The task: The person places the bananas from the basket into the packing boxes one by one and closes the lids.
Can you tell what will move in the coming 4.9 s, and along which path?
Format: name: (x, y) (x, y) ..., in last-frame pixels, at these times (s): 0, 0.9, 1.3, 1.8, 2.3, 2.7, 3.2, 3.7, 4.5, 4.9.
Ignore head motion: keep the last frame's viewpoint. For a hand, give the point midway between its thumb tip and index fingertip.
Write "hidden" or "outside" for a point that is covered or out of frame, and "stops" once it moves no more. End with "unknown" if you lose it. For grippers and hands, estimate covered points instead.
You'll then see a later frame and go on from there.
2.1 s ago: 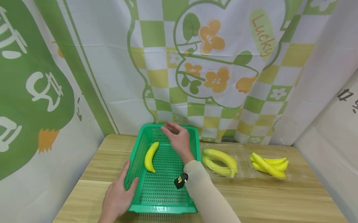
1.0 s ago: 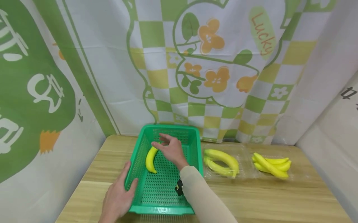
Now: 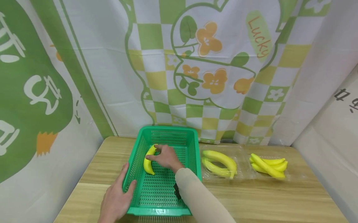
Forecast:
yellow banana: (148, 159) (148, 159) (147, 159) (146, 160) (145, 160) (150, 155) (156, 145) (160, 140) (161, 137) (161, 137)
right hand: (146, 150) (143, 157) (142, 156) (141, 157) (138, 157) (141, 151) (147, 141) (151, 136) (154, 134) (154, 133)

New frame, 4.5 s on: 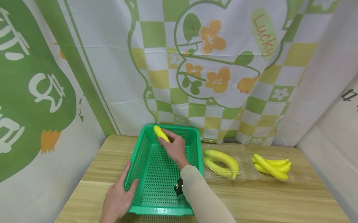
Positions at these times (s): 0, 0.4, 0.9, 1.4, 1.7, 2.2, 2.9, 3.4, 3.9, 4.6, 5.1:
yellow banana: (163, 136) (163, 136) (163, 135) (165, 135) (166, 134) (167, 132) (179, 125) (193, 125) (208, 130) (234, 141) (251, 146)
right hand: (156, 132) (157, 132) (157, 132) (158, 131) (159, 130) (160, 129) (172, 122) (186, 122) (200, 128) (225, 137) (243, 142)

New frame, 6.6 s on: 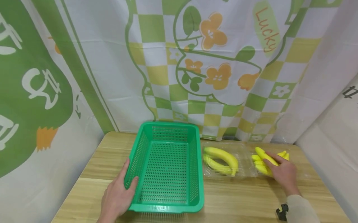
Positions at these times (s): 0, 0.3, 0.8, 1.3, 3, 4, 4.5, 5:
yellow banana: (267, 158) (266, 158) (265, 160) (260, 161) (262, 163) stops
left hand: (130, 165) (130, 165) (130, 165) (129, 164) (242, 117) unknown
right hand: (258, 154) (257, 155) (255, 156) (252, 158) (298, 130) unknown

